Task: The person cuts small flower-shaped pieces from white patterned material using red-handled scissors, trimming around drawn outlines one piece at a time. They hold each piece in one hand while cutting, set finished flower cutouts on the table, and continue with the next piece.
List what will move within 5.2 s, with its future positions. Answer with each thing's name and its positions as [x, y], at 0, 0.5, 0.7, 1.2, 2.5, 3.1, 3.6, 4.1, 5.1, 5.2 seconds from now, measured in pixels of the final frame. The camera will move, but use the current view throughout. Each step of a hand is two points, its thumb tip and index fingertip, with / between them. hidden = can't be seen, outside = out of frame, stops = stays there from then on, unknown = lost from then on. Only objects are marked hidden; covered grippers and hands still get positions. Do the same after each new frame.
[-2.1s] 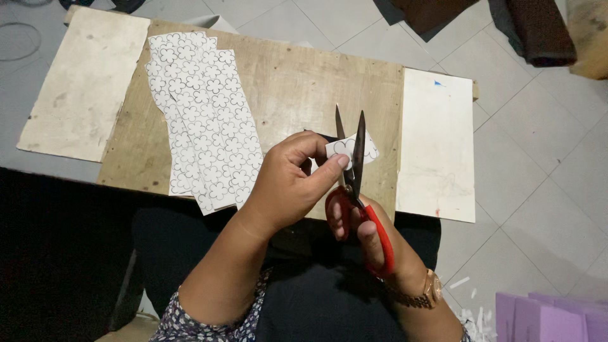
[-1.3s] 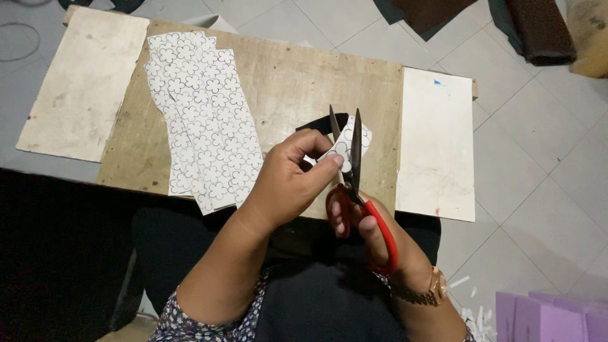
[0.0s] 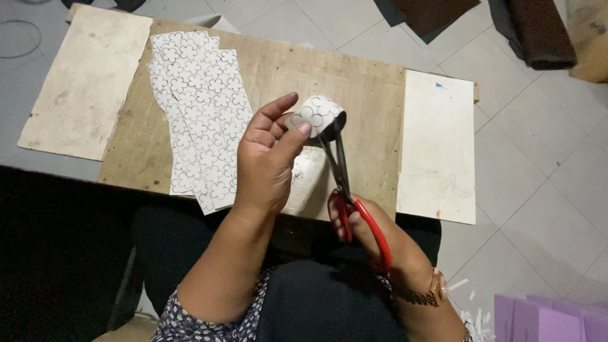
red-handled scissors: [347, 197] [346, 202] [352, 197] [357, 195] [356, 190] [350, 181] [351, 178] [354, 189] stops
flower-patterned strip with black back: [321, 114] [317, 117] [341, 138] [352, 144] [357, 137] [355, 129] [377, 140] stops
small white flower cutout: hidden hidden hidden hidden hidden hidden [328, 135] [339, 153] [345, 155] [344, 155]
left hand: [304, 126]/[297, 96] [300, 122]/[298, 112] [324, 139]/[320, 128] [334, 145]/[329, 136] [332, 141]/[328, 132] [328, 132]/[325, 127] [325, 132]/[326, 125] [341, 149]/[342, 135] [345, 149]/[343, 144] [344, 149]/[342, 142]
right hand: [355, 215]/[332, 221] [357, 224]/[332, 225] [367, 224]/[338, 224] [368, 225]/[346, 222] [357, 208]/[347, 218] [346, 194]/[344, 213] [354, 184]/[340, 205] [357, 213]/[330, 203] [358, 214]/[333, 205] [359, 216]/[334, 207]

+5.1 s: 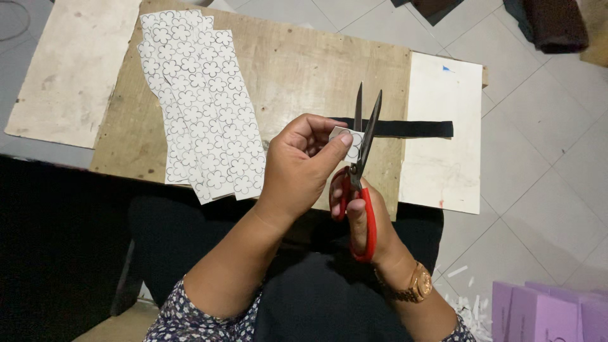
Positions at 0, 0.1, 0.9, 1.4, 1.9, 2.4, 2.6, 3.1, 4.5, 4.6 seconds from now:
small white flower cutout: [347, 143] [346, 143] [336, 138] [339, 127] [343, 126] [339, 127] [337, 127] [335, 127] [334, 131] [336, 137]
left hand: [347, 137]/[345, 132] [346, 137]/[344, 130] [337, 132]/[337, 123] [343, 140]/[333, 110] [346, 137]/[334, 119] [340, 136]/[328, 121] [335, 135]/[324, 122] [329, 129]/[316, 112] [330, 129]/[320, 120] [333, 137]/[324, 128]
right hand: [360, 206]/[334, 195] [362, 207]/[336, 197] [363, 211]/[339, 206] [365, 210]/[340, 203] [368, 209]/[340, 202] [369, 213]/[341, 206] [366, 213]/[340, 206] [362, 216]/[341, 212] [366, 216]/[339, 211] [366, 217]/[335, 209]

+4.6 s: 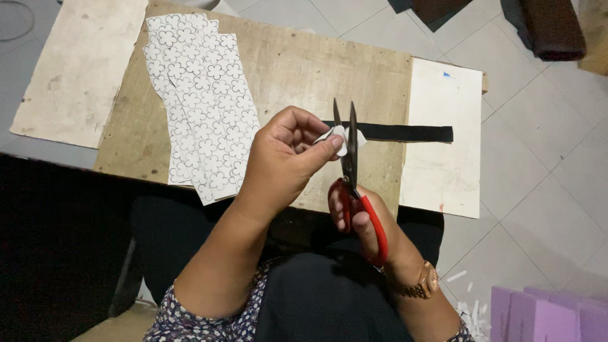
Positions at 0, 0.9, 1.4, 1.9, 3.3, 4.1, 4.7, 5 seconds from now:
red-handled scissors: [351, 187] [361, 185] [366, 184] [366, 184] [360, 184] stops
small white flower cutout: [338, 140] [355, 144] [363, 153] [363, 155] [351, 152] [339, 143] stops
left hand: [336, 140]/[327, 131] [351, 148]/[346, 136] [363, 154]/[354, 155] [361, 158]/[350, 161] [346, 145]/[343, 147] [338, 136]/[337, 137] [344, 144]/[339, 134] [344, 140]/[338, 131]
right hand: [367, 219]/[336, 211] [383, 216]/[337, 207] [382, 219]/[341, 203] [374, 217]/[342, 200] [372, 215]/[346, 205] [364, 216]/[341, 209] stops

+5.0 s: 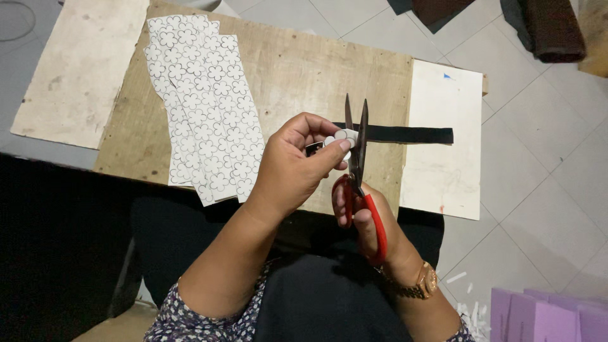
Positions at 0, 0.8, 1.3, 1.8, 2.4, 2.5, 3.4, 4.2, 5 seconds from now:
left hand: [345, 142]/[339, 133] [348, 145]/[342, 138] [350, 147]/[343, 141] [350, 147]/[344, 140] [351, 147]/[344, 141] [352, 148]/[344, 142] [344, 144]/[338, 137] [339, 140]/[335, 118] [337, 140]/[329, 118]
right hand: [367, 216]/[340, 207] [362, 218]/[331, 168] [367, 217]/[337, 203] [365, 221]/[335, 198] [369, 220]/[337, 204] [370, 220]/[337, 204] [370, 218]/[342, 208] stops

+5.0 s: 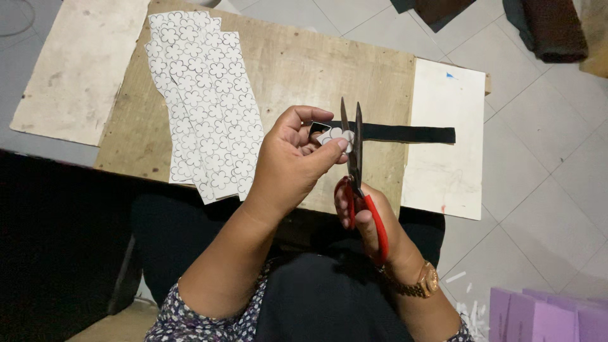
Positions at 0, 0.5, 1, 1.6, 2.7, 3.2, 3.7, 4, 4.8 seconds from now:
small white flower cutout: [337, 140] [336, 131] [347, 132] [346, 132] [345, 133] [344, 134] [345, 135] [344, 136] [363, 153]
left hand: [340, 139]/[332, 117] [338, 139]/[325, 113] [351, 143]/[346, 150] [349, 143]/[344, 150] [345, 143]/[345, 144] [342, 142]/[341, 145] [344, 143]/[342, 147] [345, 142]/[340, 145] [356, 158]/[347, 158]
right hand: [369, 218]/[341, 208] [365, 217]/[343, 211] [368, 218]/[339, 207] [373, 217]/[343, 207] [372, 221]/[343, 209] [368, 222]/[342, 212] [372, 221]/[342, 210] [368, 223]/[341, 211] [382, 220]/[339, 203]

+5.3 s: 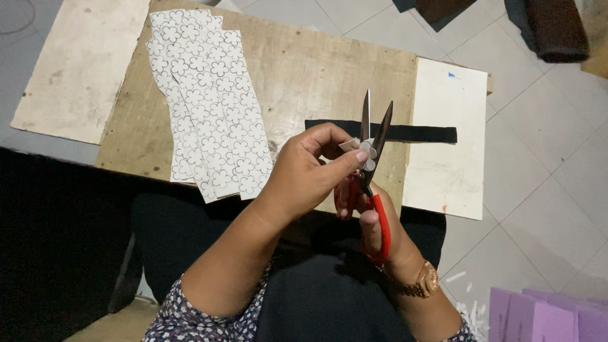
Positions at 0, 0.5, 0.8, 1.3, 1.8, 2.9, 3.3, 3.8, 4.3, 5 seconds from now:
small white flower cutout: [365, 155] [366, 157] [366, 157] [367, 159] [364, 159] [357, 157] [358, 157] [355, 156] [348, 155] [347, 156]
left hand: [362, 156]/[357, 155] [362, 156]/[357, 157] [367, 154]/[364, 149] [363, 157]/[359, 155] [362, 154]/[358, 155] [354, 150]/[350, 151] [353, 148]/[352, 150] [350, 146]/[349, 147] [345, 143]/[345, 146] [345, 144]/[345, 147]

